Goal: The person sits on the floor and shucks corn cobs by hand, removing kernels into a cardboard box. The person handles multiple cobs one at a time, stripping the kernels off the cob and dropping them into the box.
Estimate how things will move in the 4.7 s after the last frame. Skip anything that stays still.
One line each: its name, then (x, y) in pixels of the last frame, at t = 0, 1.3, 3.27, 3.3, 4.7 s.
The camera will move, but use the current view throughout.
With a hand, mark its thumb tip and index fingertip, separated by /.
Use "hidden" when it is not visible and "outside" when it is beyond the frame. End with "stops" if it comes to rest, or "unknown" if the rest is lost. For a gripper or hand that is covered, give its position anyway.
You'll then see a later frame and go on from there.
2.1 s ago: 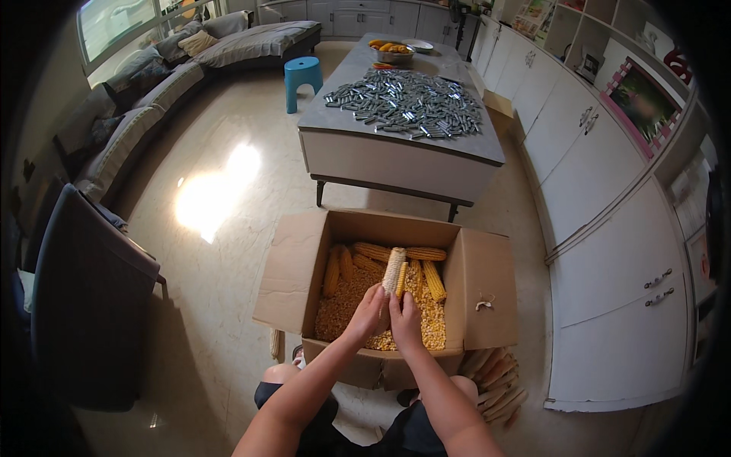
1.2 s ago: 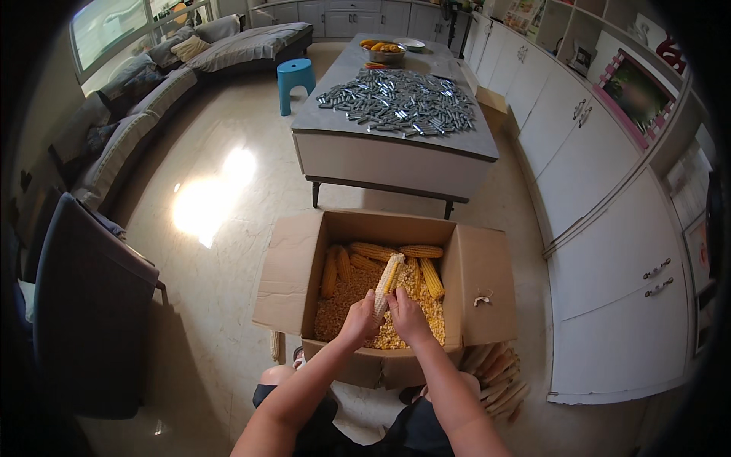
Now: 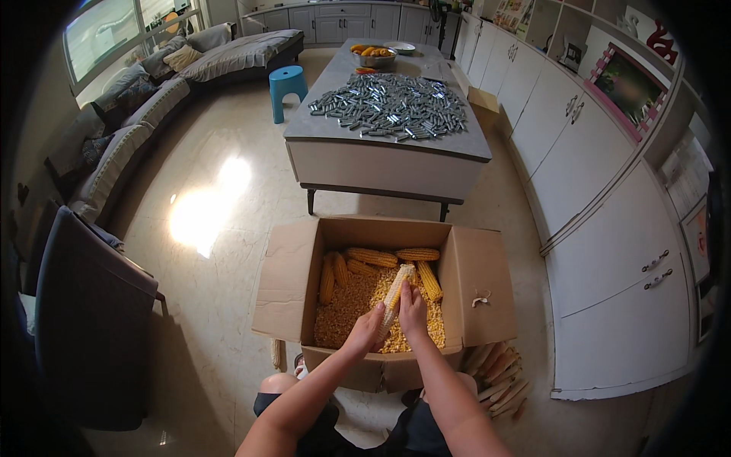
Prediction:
pale, mostly stripped corn cob: (396, 295) (400, 300) (392, 293) (392, 292) (474, 285)
left hand: (380, 303)/(390, 320) (383, 308)/(391, 325) (385, 309)/(378, 320) (386, 309)/(380, 319) (386, 304)/(369, 279)
right hand: (407, 283)/(401, 291) (421, 277)/(410, 290) (392, 290)/(399, 300) (393, 290)/(400, 299) (477, 288)/(481, 283)

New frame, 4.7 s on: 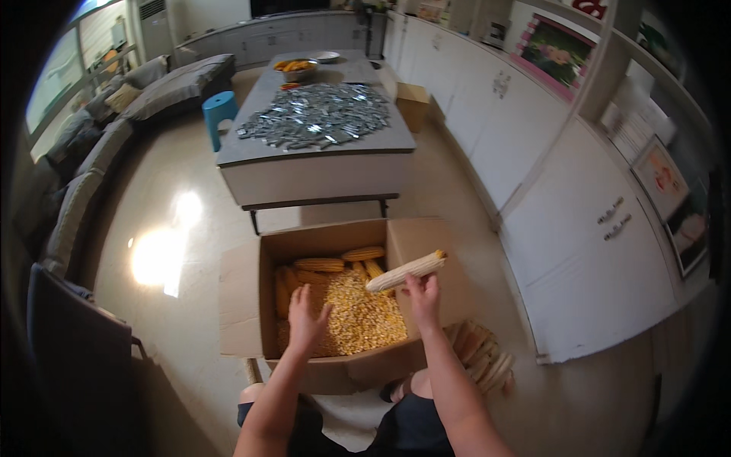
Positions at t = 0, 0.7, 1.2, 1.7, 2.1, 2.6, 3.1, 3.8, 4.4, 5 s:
pale, mostly stripped corn cob: (407, 272) (486, 356) (479, 356) hidden hidden hidden hidden hidden hidden hidden
full yellow corn cob: (376, 272) (376, 272) (376, 272) (376, 272) (381, 280) (379, 295) (353, 295) (325, 286) (303, 285) (341, 286)
left hand: (329, 307)/(308, 285) (332, 314)/(316, 297) (323, 312)/(309, 297) (317, 309)/(300, 296) (299, 309)/(286, 295) (299, 307)/(287, 292) (308, 315)/(298, 310) (317, 294)/(320, 300) (301, 280)/(312, 282) (344, 309)/(326, 284)
right hand: (413, 274)/(417, 269) (488, 351)/(495, 350) (482, 335)/(479, 335) (396, 285)/(394, 278) (383, 294)/(390, 280) (375, 313)/(391, 296) (373, 287)/(368, 296) (356, 288)/(342, 296) (315, 308)/(322, 282) (343, 277)/(350, 266)

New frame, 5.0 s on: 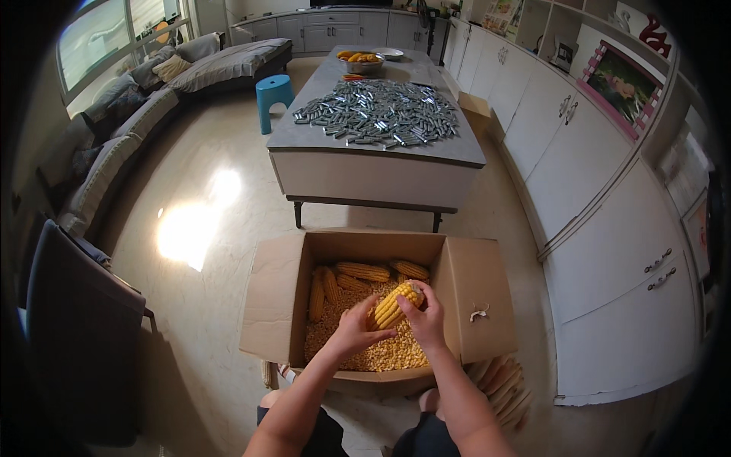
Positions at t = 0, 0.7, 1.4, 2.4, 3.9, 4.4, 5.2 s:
full yellow corn cob: (395, 305) (394, 319) (387, 323) (381, 325) (379, 337) (373, 318) (371, 329)
left hand: (394, 331)/(378, 300) (402, 339)/(390, 320) (401, 337)/(387, 322) (396, 337)/(382, 321) (397, 339)/(386, 328) (383, 309)/(381, 307) (353, 287)/(356, 289)
right hand: (403, 297)/(410, 285) (422, 282)/(399, 285) (407, 284)/(392, 285) (403, 284)/(389, 287) (397, 288)/(389, 293) (394, 298)/(381, 301) (367, 341)/(369, 331)

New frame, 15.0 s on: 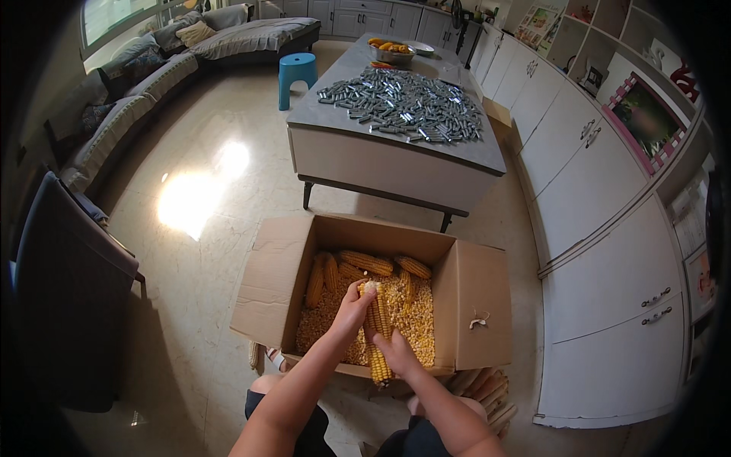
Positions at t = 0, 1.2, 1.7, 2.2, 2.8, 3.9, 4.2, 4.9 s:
full yellow corn cob: (377, 334) (380, 338) (397, 339) (391, 333) (365, 319) (378, 325) (383, 329) (358, 333)
left hand: (371, 286)/(370, 280) (375, 283)/(373, 287) (393, 290)/(393, 290) (382, 284)/(385, 284) (374, 301)/(384, 309) (389, 318)/(392, 325) (393, 320)/(394, 326) (355, 315)/(373, 328)
right hand: (374, 333)/(373, 329) (371, 340)/(385, 337) (386, 343)/(400, 335) (383, 334)/(396, 330) (393, 298)/(403, 304) (412, 276)/(396, 272) (401, 288)/(405, 275) (379, 292)/(373, 278)

